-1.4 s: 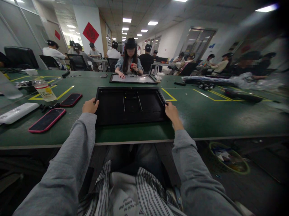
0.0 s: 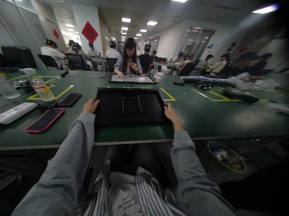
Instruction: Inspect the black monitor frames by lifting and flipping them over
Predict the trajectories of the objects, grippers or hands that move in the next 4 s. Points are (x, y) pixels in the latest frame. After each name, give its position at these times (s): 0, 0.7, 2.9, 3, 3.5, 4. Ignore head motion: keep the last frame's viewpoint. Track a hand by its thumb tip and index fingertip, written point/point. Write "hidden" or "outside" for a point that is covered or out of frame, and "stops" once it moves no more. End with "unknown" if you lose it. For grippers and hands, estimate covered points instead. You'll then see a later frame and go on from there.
black LG monitor bezel frame: (130, 104) (130, 105) (138, 90) (140, 89) (133, 97) (132, 102)
left hand: (99, 101)/(95, 99) (98, 101)/(95, 99) (92, 94)/(85, 85) (91, 93)/(82, 84) (96, 96)/(94, 89) (98, 102)/(97, 100)

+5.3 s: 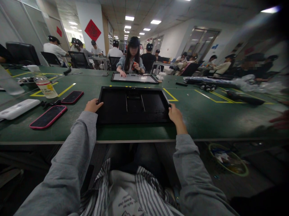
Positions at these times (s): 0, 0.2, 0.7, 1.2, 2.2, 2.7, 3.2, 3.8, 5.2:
black LG monitor bezel frame: (134, 104) (134, 104) (144, 104) (150, 104) (185, 105) (217, 108) (225, 108) (224, 108) (226, 111)
black monitor back cover: (135, 105) (135, 105) (144, 105) (150, 104) (185, 106) (217, 108) (225, 109) stops
left hand: (102, 103)/(99, 101) (102, 101)/(100, 102) (113, 103)/(110, 102) (120, 103)/(118, 102) (118, 103)/(118, 102) (118, 105)/(118, 104) stops
right hand: (170, 108)/(171, 105) (170, 109)/(171, 105) (153, 105)/(153, 101) unknown

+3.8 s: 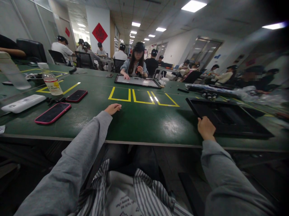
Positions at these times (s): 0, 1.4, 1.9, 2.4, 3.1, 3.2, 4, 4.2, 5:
black LG monitor bezel frame: (226, 116) (227, 119) (185, 112) (153, 113) (150, 112) (150, 113) (145, 108) (141, 108) (137, 104)
black monitor back cover: (225, 116) (225, 117) (181, 110) (151, 110) (149, 109) (149, 109) (145, 108) (141, 109) (137, 107)
left hand: (121, 106)/(122, 107) (122, 106)/(122, 107) (122, 106)/(122, 106) (121, 106)/(119, 100) (116, 104)/(116, 100) (116, 103)/(117, 99) (114, 102)/(113, 97) (110, 102)/(109, 97) (104, 100)/(103, 94)
right hand: (200, 118)/(203, 118) (187, 118)/(192, 117) (154, 116)/(157, 112) unknown

